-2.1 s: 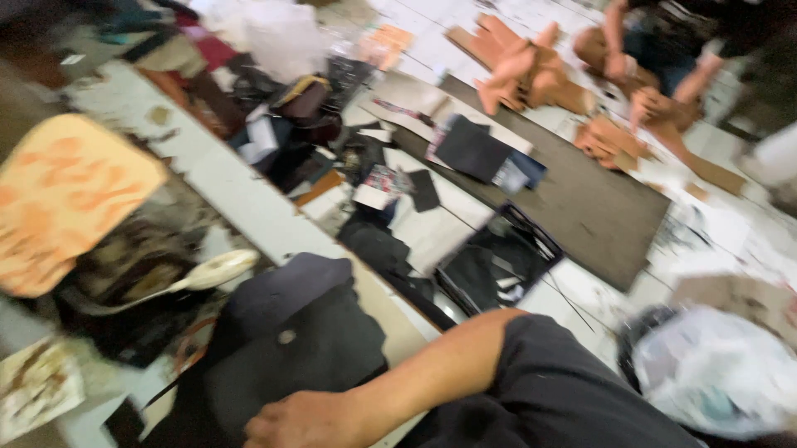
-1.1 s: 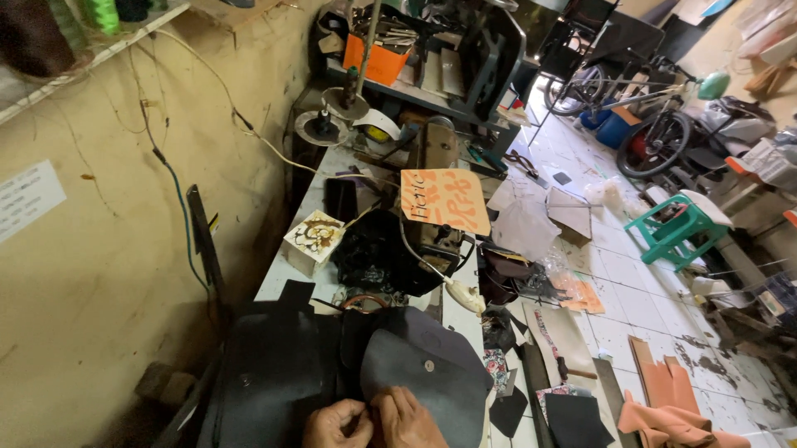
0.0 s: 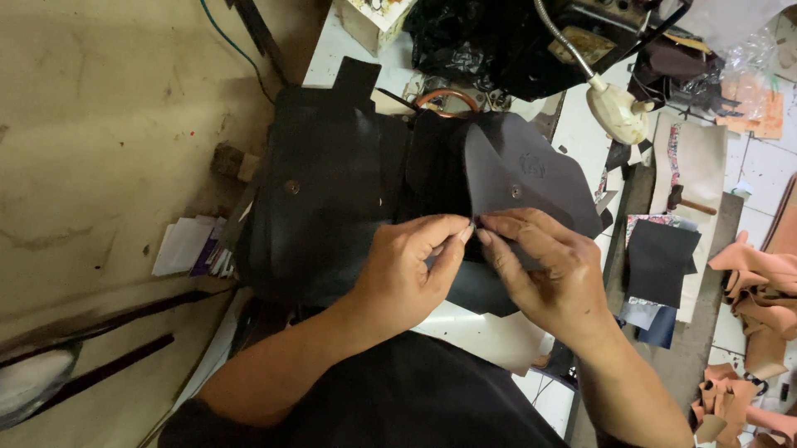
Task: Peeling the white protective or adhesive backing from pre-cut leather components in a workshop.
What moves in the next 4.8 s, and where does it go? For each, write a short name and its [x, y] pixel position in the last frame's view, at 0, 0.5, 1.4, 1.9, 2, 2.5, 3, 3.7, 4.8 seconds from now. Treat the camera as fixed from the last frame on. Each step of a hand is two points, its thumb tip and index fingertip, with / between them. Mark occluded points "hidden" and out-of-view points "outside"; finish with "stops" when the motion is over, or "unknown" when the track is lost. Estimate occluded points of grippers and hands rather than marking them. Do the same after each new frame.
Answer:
dark leather flap with metal snap: [513, 209] [507, 208] [508, 216] [507, 219] [508, 219] [493, 227] [500, 225] [459, 196] [512, 178]
left hand: [463, 235]/[476, 234] [465, 240]/[471, 244] [453, 242]/[456, 250] [455, 242]/[457, 249] [454, 241]/[457, 246] [417, 235]/[419, 235] [427, 209]/[440, 192] [396, 168]/[400, 147] [464, 241]/[472, 180]
right hand: [478, 236]/[476, 225] [476, 236]/[473, 230] [465, 237]/[464, 235] [468, 236]/[466, 234] [467, 235]/[466, 232] [550, 185]/[544, 160] [552, 171]/[541, 176] [525, 217]/[519, 188] [471, 229]/[484, 204]

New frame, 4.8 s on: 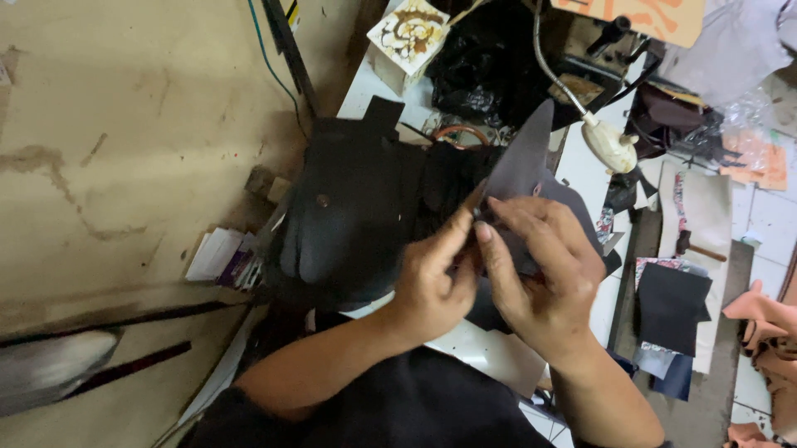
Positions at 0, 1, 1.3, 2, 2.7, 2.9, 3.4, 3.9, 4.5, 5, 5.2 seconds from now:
dark leather flap with metal snap: [517, 187] [489, 219] [489, 219] [491, 222] [495, 219] [494, 219] [490, 221] [493, 220] [507, 224] [512, 223] [506, 221]
left hand: [476, 243]/[484, 188] [446, 260]/[455, 250] [439, 261]/[451, 254] [451, 257]/[452, 251] [445, 255]/[449, 256] [448, 260]/[453, 261] [451, 262]/[455, 263] [452, 255]/[458, 262] [478, 267]/[477, 270] [491, 270]/[487, 285] [493, 276]/[485, 291]
right hand: [483, 226]/[494, 205] [459, 254]/[454, 246] [453, 257]/[451, 248] [457, 250]/[454, 239] [451, 253]/[449, 245] [459, 258]/[453, 247] [470, 250]/[466, 247] [458, 259]/[459, 243] [490, 253]/[483, 260] [500, 258]/[489, 265] [502, 262]/[492, 270]

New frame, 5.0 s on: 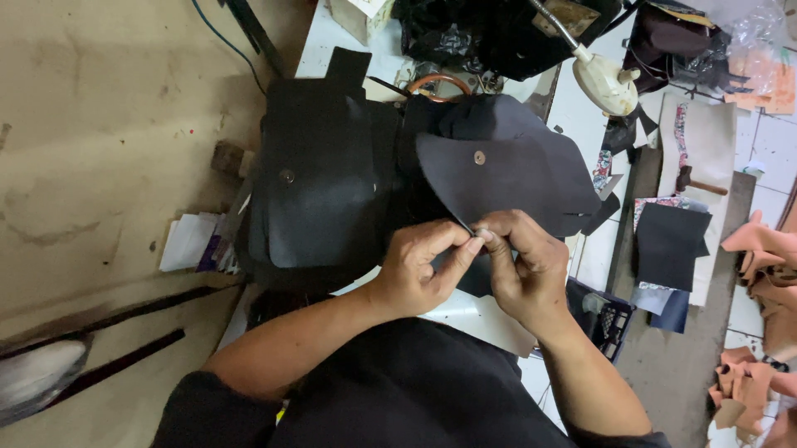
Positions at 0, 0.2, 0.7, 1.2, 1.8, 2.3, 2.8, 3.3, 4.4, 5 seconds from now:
dark leather flap with metal snap: [496, 183] [488, 182] [505, 208] [502, 197] [488, 197] [498, 190] [503, 192] [498, 178] [512, 213] [502, 194]
left hand: [475, 239]/[471, 255] [477, 246]/[470, 261] [454, 254]/[438, 269] [456, 241]/[453, 263] [460, 271]/[442, 284] [465, 255]/[459, 260] [474, 258]/[461, 268] [475, 243]/[463, 256] [469, 280]/[450, 291] [476, 251]/[453, 265]
right hand: [485, 224]/[472, 232] [487, 228]/[476, 238] [575, 181]/[573, 167] [472, 259]/[472, 236] [612, 182]/[611, 185] [485, 264]/[487, 245] [485, 263]/[485, 245] [486, 234]/[485, 228] [679, 148]/[672, 152] [495, 256]/[495, 241]

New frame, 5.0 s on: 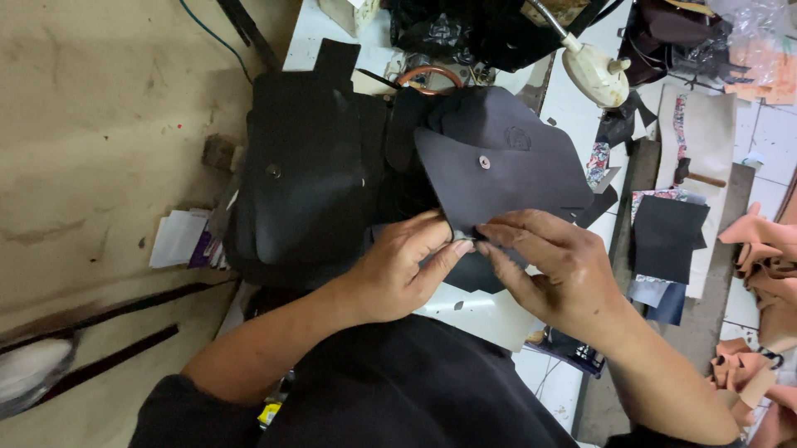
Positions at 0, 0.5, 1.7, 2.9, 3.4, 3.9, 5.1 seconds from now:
dark leather flap with metal snap: [492, 189] [475, 176] [457, 167] [464, 169] [465, 169] [452, 166] [451, 176]
left hand: [465, 247]/[443, 261] [469, 238]/[449, 259] [416, 229]/[420, 217] [417, 214]/[414, 230] [428, 209]/[425, 224] [442, 226]/[431, 239] [443, 229]/[422, 245]
right hand: [485, 252]/[484, 237] [483, 229]/[480, 223] [437, 215]/[427, 205] [437, 212]/[438, 192] [444, 214]/[435, 193] [487, 182]/[481, 186] [466, 213]/[464, 193]

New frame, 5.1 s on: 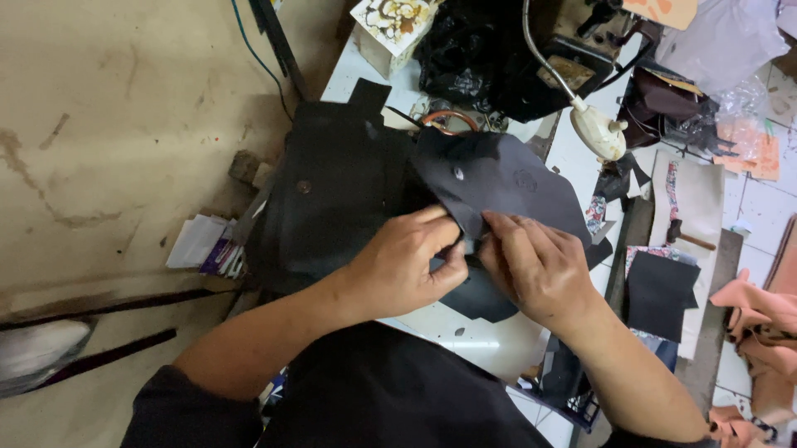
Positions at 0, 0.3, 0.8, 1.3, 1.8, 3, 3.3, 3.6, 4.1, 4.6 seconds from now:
dark leather flap with metal snap: [473, 199] [477, 198] [480, 206] [507, 225] [502, 222] [510, 228] [500, 232] [495, 230] [512, 212] [515, 200]
left hand: [461, 246]/[441, 259] [463, 252]/[445, 263] [463, 234]/[436, 253] [481, 263]/[454, 277] [469, 222]/[475, 165] [467, 233]/[481, 203] [464, 237]/[477, 207] [463, 224]/[473, 204] [442, 237]/[454, 226] [469, 230]/[480, 227]
right hand: [483, 233]/[483, 215] [480, 232]/[471, 215] [479, 240]/[474, 231] [533, 207]/[512, 216] [497, 231]/[481, 225] [488, 222]/[487, 221] [506, 209]/[501, 222] [491, 228]/[485, 231] [547, 188]/[541, 210] [459, 255]/[499, 190]

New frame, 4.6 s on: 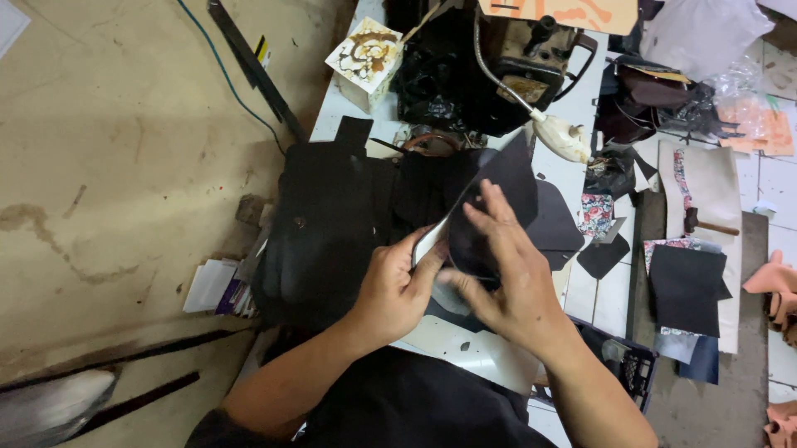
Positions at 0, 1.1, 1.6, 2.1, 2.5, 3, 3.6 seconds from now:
dark leather flap with metal snap: [486, 214] [438, 208] [473, 242] [426, 263] [417, 283] [465, 295] [428, 263]
left hand: [446, 247]/[458, 243] [455, 264]/[443, 226] [440, 274]/[439, 289] [383, 277]/[402, 251] [413, 285]/[420, 262] [413, 290]/[423, 276] [415, 281]/[417, 245]
right hand: [440, 272]/[468, 207] [482, 247]/[464, 220] [525, 198]/[515, 209] [469, 277]/[449, 253] [439, 292]/[414, 272] [509, 239]/[505, 243] [451, 252]/[459, 216]

